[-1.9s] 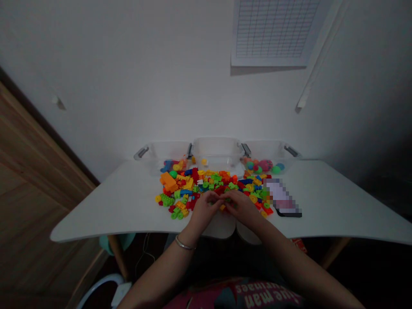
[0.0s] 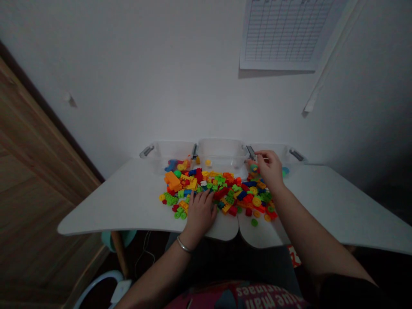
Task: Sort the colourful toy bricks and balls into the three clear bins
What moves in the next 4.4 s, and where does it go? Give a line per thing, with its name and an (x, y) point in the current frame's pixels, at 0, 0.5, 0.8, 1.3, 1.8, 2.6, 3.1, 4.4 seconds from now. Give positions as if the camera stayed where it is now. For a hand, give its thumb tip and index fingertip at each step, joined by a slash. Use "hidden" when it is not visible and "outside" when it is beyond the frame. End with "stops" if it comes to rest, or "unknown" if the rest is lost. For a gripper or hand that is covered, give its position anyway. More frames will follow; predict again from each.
long dark orange brick: (229, 177) (230, 178) (234, 174) (223, 199) (221, 196) (175, 153) (178, 155) (182, 164)
left hand: (215, 205)/(215, 193) (215, 205)/(215, 194) (215, 205)/(215, 194) (214, 202)/(215, 187) (215, 200)/(215, 194) (176, 156)/(175, 153) (175, 157)/(177, 154) (201, 175)/(203, 174)
right hand: (259, 156)/(254, 155) (230, 182)/(232, 176) (234, 178)/(234, 175) (231, 206)/(225, 199) (238, 205)/(232, 198) (241, 203)/(236, 197) stops

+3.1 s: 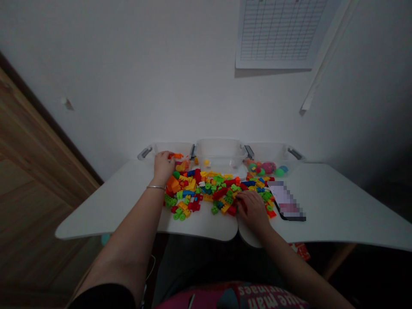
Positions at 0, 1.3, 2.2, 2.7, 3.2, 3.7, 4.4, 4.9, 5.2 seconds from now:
long dark orange brick: (176, 156) (180, 166) (180, 166) (180, 166) hidden hidden hidden hidden hidden
long red brick: (198, 175) (198, 175) (198, 175) (196, 176) (186, 158) (176, 152) (174, 159) (172, 164) (172, 164)
left hand: (172, 158)/(174, 155) (199, 176)/(201, 175) (200, 181)/(199, 177) (195, 181)/(196, 177) (185, 163)/(182, 161) (175, 155)/(175, 149) (189, 167)/(186, 155) (200, 172)/(202, 168) (197, 195)/(194, 195)

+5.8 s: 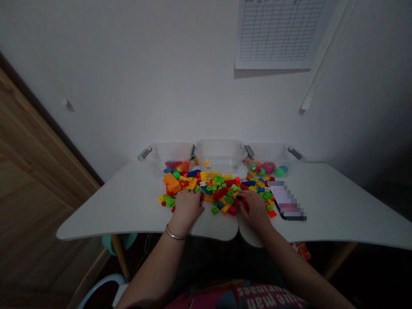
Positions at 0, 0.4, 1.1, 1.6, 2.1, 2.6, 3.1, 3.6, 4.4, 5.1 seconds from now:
chunky red brick: (197, 198) (198, 192) (195, 182) (180, 159) (174, 155) (182, 161) (182, 161) (182, 161) hidden hidden
dark blue brick: (194, 173) (194, 173) (194, 173) (194, 173) (194, 173) (194, 173) (194, 173) (194, 173) (194, 165) (176, 154)
left hand: (202, 207)/(199, 199) (199, 189)/(197, 195) (194, 178)/(193, 182) (175, 158)/(173, 159) (176, 157)/(171, 153) (178, 161)/(174, 154) (193, 174)/(194, 170) (192, 176)/(191, 171) (190, 169)/(190, 164) (171, 157)/(173, 156)

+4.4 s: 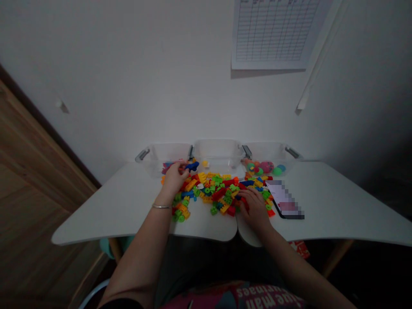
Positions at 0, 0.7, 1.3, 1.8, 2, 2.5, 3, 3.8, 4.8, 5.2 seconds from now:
dark blue brick: (191, 167) (173, 155) (173, 159) stops
long yellow brick: (205, 175) (205, 175) (205, 175) hidden hidden hidden (214, 175) (174, 158) (177, 162) (178, 163)
left hand: (188, 171)/(188, 165) (168, 158)/(170, 158) (196, 171)/(197, 166) (209, 180)/(211, 172) (208, 180)/(210, 171) (210, 179)/(211, 175) (211, 176)/(211, 176) (172, 160)/(171, 161) (185, 168)/(185, 164) (180, 189)/(180, 184)

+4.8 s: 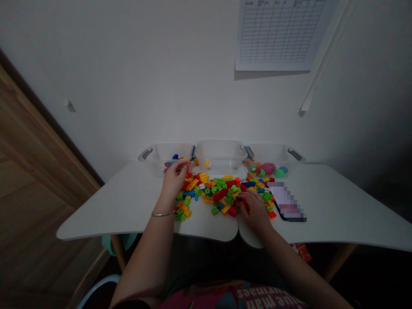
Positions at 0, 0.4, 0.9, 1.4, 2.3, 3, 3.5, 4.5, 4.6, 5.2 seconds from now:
large light orange block: (171, 181) (171, 181) (169, 179) (167, 178) (190, 181) (215, 183) (223, 182) (229, 160) (228, 162) (224, 168)
left hand: (188, 168)/(188, 163) (182, 188)/(182, 183) (180, 189)/(179, 181) (171, 185)/(173, 181) (189, 183)/(187, 179) (206, 189)/(201, 187) (199, 207)/(194, 191) (204, 205)/(204, 191) stops
right hand: (242, 203)/(237, 198) (242, 203)/(237, 198) (242, 203)/(237, 198) (243, 203)/(237, 198) (242, 203)/(237, 198) (227, 192)/(226, 179) (228, 188)/(230, 177) (232, 152)/(234, 151) (232, 154)/(232, 157) (232, 161)/(228, 158)

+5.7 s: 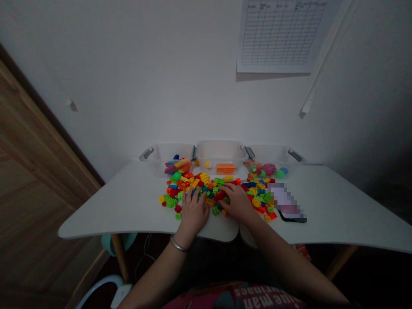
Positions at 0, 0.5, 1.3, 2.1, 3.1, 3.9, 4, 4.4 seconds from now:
long dark red brick: (220, 196) (220, 195) (217, 198) (202, 182) (172, 164) (162, 170) stops
left hand: (206, 205)/(206, 193) (205, 205)/(206, 193) (210, 205)/(213, 192) (198, 186)/(196, 185) (173, 161)/(170, 158) (179, 179)/(183, 173) stops
right hand: (220, 201)/(219, 190) (224, 196)/(220, 193) (224, 203)/(221, 204) (225, 204)/(221, 198) (226, 205)/(220, 202) stops

